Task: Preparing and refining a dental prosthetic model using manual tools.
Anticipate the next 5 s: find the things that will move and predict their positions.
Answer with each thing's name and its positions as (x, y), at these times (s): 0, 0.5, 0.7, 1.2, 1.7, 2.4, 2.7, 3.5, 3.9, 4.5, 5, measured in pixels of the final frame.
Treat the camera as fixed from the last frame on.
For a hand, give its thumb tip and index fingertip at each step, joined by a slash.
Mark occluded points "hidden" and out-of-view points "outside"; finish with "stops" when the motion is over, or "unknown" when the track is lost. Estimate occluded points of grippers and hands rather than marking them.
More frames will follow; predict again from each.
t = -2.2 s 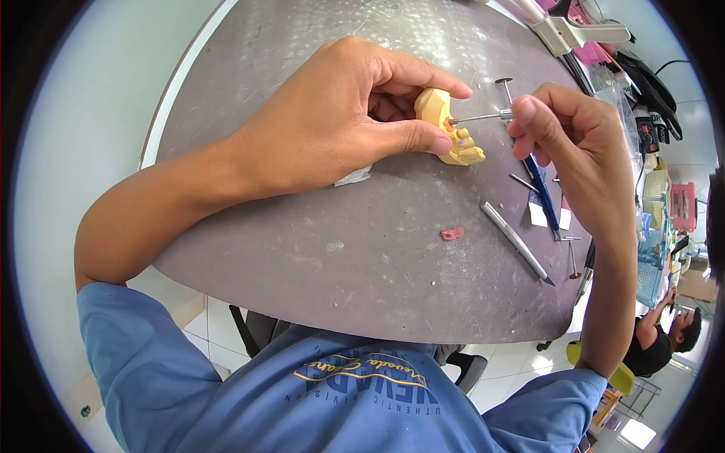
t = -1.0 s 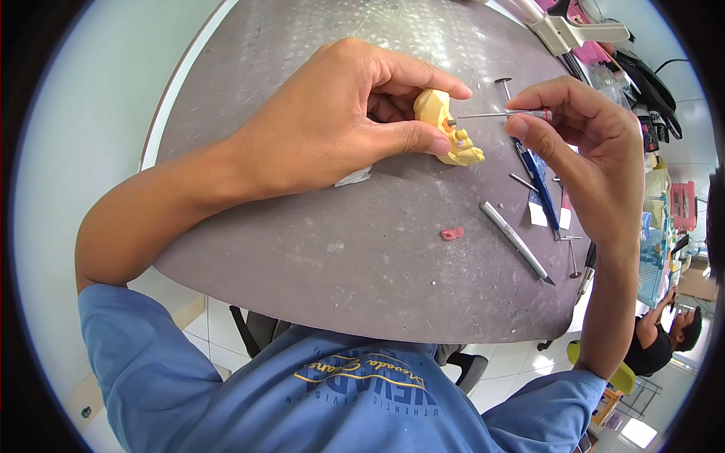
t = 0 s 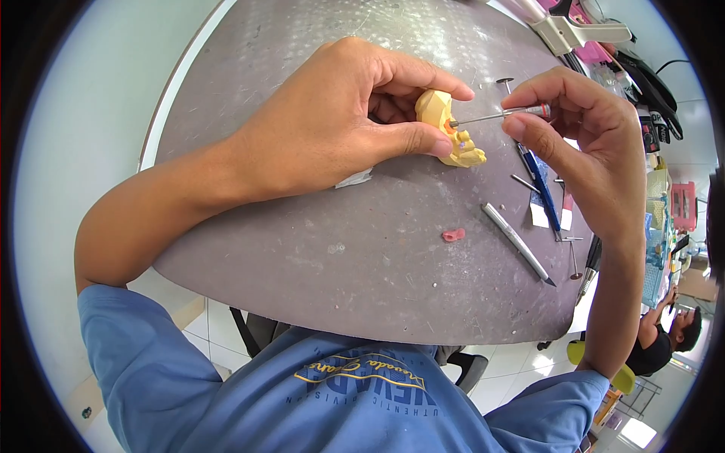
yellow dental cast: (450, 133) (450, 132) (450, 133) (443, 122) (443, 122) (440, 122) (436, 128) (421, 115) (411, 122) (444, 172) (444, 172)
small silver screwdriver with red cap: (505, 114) (505, 117) (525, 109) (466, 104) stops
tiny metal implant abutment: (454, 123) (454, 123) (454, 123) (454, 123) (454, 123) (454, 123) (454, 123) hidden hidden (465, 111) (495, 120)
left hand: (444, 151)/(465, 98) (441, 149)/(465, 98) (443, 150)/(467, 100) (441, 143)/(430, 87) (441, 148)/(429, 89) (438, 139)/(424, 90) (427, 142)/(418, 95) (441, 136)/(433, 112) (436, 136)/(430, 117) (430, 133)/(430, 113) (482, 188)/(498, 119)
right hand: (507, 124)/(514, 110) (512, 123)/(520, 126) (527, 114)/(534, 105) (490, 108)/(493, 95) (486, 78)/(490, 90) (467, 52)/(491, 62) (453, 68)/(458, 54) (456, 119)/(464, 118) (453, 122)/(466, 123) (480, 116)/(481, 114) (491, 214)/(481, 192)

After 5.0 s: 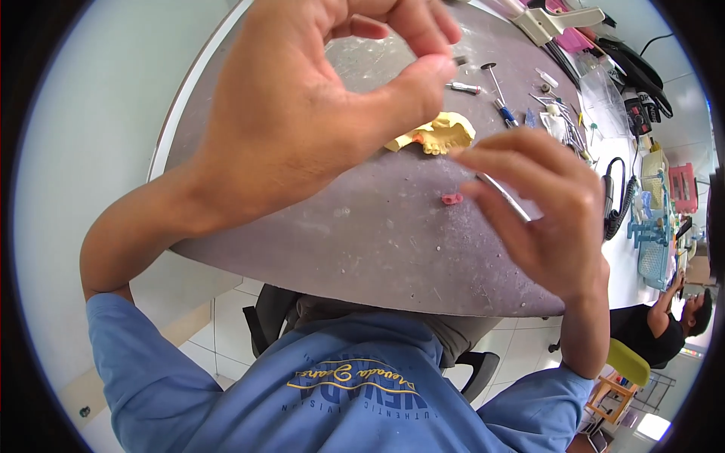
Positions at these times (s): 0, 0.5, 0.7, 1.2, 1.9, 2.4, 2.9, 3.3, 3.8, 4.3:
tiny metal implant abutment: (459, 61) (505, 175) (500, 177) (497, 177) (496, 173) (505, 171) (505, 170) (506, 174) (500, 178) (504, 171)
small pink gum piece: (452, 198) (531, 161) (512, 168) (504, 175) (504, 173) (512, 169) (515, 169) (515, 173) (507, 170) (513, 166)
left hand: (456, 110)/(462, 64) (501, 184)/(493, 175) (483, 184)/(475, 180) (482, 188)/(475, 185) (485, 191)/(476, 189) (495, 176)/(500, 150) (493, 176)/(498, 159) (495, 181)/(496, 163) (488, 163)/(494, 156) (458, 84)/(459, 73)
right hand: (482, 172)/(469, 151) (519, 176)/(542, 160) (513, 186)/(529, 168) (510, 190)/(516, 170) (520, 176)/(514, 163) (523, 177)/(518, 162) (536, 168)/(519, 157) (529, 171)/(519, 159) (525, 175)/(519, 160) (528, 164)/(524, 157)

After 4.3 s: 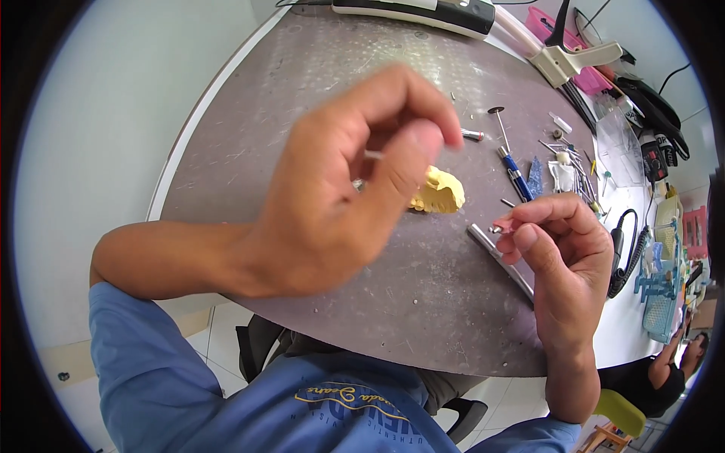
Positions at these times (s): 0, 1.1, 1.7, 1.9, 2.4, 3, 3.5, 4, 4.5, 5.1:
tiny metal implant abutment: (495, 230) (492, 238) (479, 239) (484, 238) (486, 255) (494, 255) (490, 259) (491, 261) (488, 260) (485, 260)
small pink gum piece: (504, 225) (497, 230) (484, 222) (480, 227) (480, 242) stops
left hand: (440, 137)/(448, 123) (456, 209)/(470, 177) (484, 228)/(490, 209) (478, 223)/(486, 210) (474, 238)/(482, 223) (477, 237)/(491, 224) (478, 240)/(488, 228) (477, 246)/(487, 233) stops
right hand: (521, 224)/(519, 215) (514, 226)/(507, 213) (505, 250)/(516, 230) (497, 268)/(517, 246) (499, 260)/(511, 245) (512, 265)/(518, 250) (508, 268)/(515, 253) (507, 268)/(512, 251) (499, 269)/(509, 252) (498, 267)/(509, 252)

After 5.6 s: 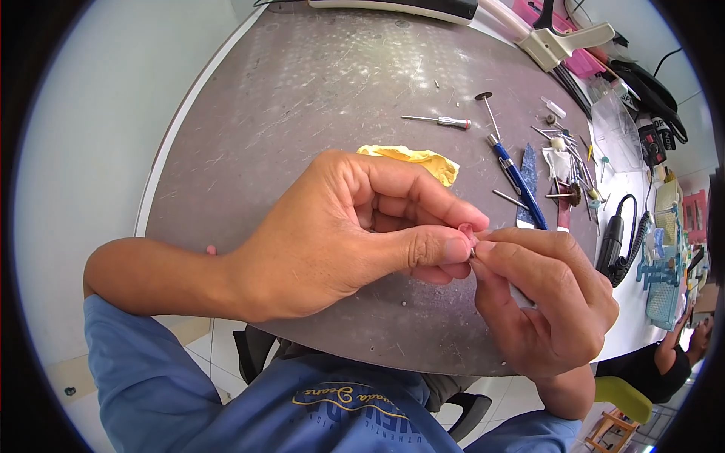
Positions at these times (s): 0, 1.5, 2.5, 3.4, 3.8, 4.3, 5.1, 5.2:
tiny metal implant abutment: (472, 253) (473, 246) (473, 249) (475, 242) (461, 239) (443, 236) (468, 272) (470, 275)
small pink gum piece: (468, 237) (469, 234) (476, 250) (479, 238) (481, 235) (448, 235) (473, 260) (476, 263)
left hand: (459, 243)/(472, 225) (453, 245)/(471, 223) (457, 265)/(479, 186) (453, 245)/(469, 220) (457, 240)/(471, 225) (441, 227)/(445, 215) (468, 265)/(484, 242) (470, 270)/(486, 243)
right hand: (486, 263)/(494, 246) (479, 260)/(491, 243) (476, 263)/(489, 238) (486, 247)/(490, 235) (486, 242)/(489, 230) (468, 240)/(466, 233) (530, 299)/(534, 269) (532, 306)/(536, 278)

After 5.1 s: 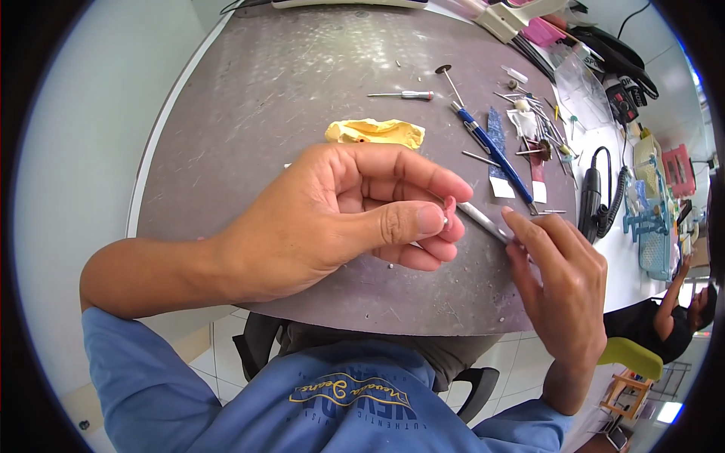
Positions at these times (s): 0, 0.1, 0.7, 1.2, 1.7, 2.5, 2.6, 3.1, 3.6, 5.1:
tiny metal implant abutment: (446, 221) (449, 223) hidden hidden hidden hidden hidden hidden (155, 241) hidden
small pink gum piece: (450, 210) (453, 211) hidden hidden hidden hidden hidden hidden (152, 236) hidden
silver craft knife: (489, 225) (490, 230) (518, 341) (499, 319) (497, 317) (548, 323) (550, 330) (547, 282) (138, 332) (138, 286)
left hand: (444, 210)/(459, 195) (447, 214)/(460, 195) (484, 247)/(483, 242) (480, 257)/(478, 252) (479, 257)/(478, 252) (459, 242)/(455, 234) (456, 235)/(439, 223) (409, 363)/(439, 352) (146, 234)/(158, 216) (188, 227)/(195, 230)
right hand: (518, 254)/(516, 222) (521, 260)/(518, 231) (484, 317)/(520, 303) (467, 309)/(506, 306) (476, 309)/(499, 303) (527, 322)/(555, 313) (529, 339)/(557, 322) (561, 325)/(580, 271) (290, 327)/(278, 303) (261, 311)/(247, 288)

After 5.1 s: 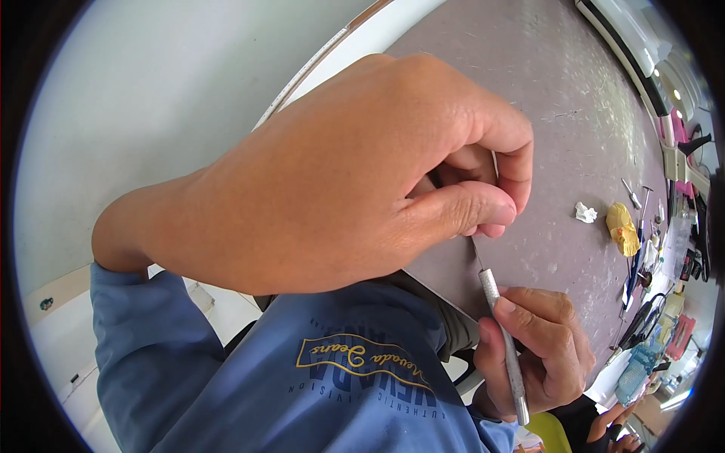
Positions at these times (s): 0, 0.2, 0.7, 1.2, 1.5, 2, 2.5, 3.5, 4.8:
tiny metal implant abutment: hidden hidden hidden hidden (475, 372) (462, 358) (481, 341) (480, 339) hidden
small pink gum piece: hidden hidden (529, 327) (536, 301) (479, 372) (482, 355) (484, 340) stops
silver craft knife: (506, 334) (507, 334) (566, 390) (540, 396) (521, 388) (517, 388) (520, 403) (513, 400) (504, 396)
left hand: (491, 205)/(491, 211) (492, 205)/(496, 211) (510, 327)/(529, 318) (506, 316)/(515, 299) (471, 381)/(482, 359) (454, 355)/(466, 342) (465, 343)/(472, 326) (468, 349)/(479, 329) (458, 325)/(471, 348)
right hand: (480, 321)/(504, 305) (479, 324)/(510, 310) (552, 415)/(578, 371) (510, 367)/(546, 369) (506, 360)/(525, 364) (500, 352)/(518, 359) (497, 387)/(529, 377) (487, 381)/(513, 380) (482, 370)/(503, 371)

